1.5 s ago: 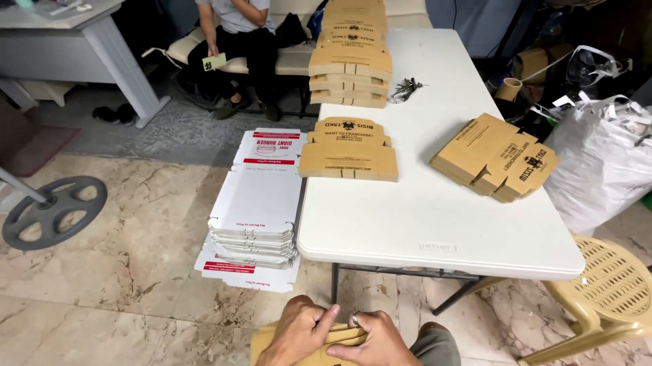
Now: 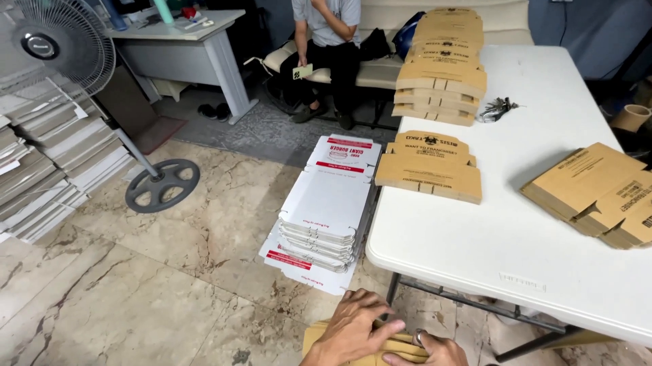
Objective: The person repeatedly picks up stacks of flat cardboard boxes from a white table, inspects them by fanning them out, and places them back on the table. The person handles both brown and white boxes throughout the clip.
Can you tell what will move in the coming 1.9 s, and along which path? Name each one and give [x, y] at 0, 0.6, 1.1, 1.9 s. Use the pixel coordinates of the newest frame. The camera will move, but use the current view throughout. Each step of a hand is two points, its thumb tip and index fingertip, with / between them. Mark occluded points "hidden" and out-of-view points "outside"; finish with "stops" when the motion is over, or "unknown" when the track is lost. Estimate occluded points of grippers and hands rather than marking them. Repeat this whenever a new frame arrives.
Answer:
stack of flat brown cardboard boxes: [365, 352] [370, 357] outside outside
left hand: [401, 325]/[393, 315] [387, 319]/[363, 344] [346, 318]/[333, 345] [339, 325]/[333, 352]
right hand: [387, 354]/[423, 359] [376, 362]/[409, 358] outside outside

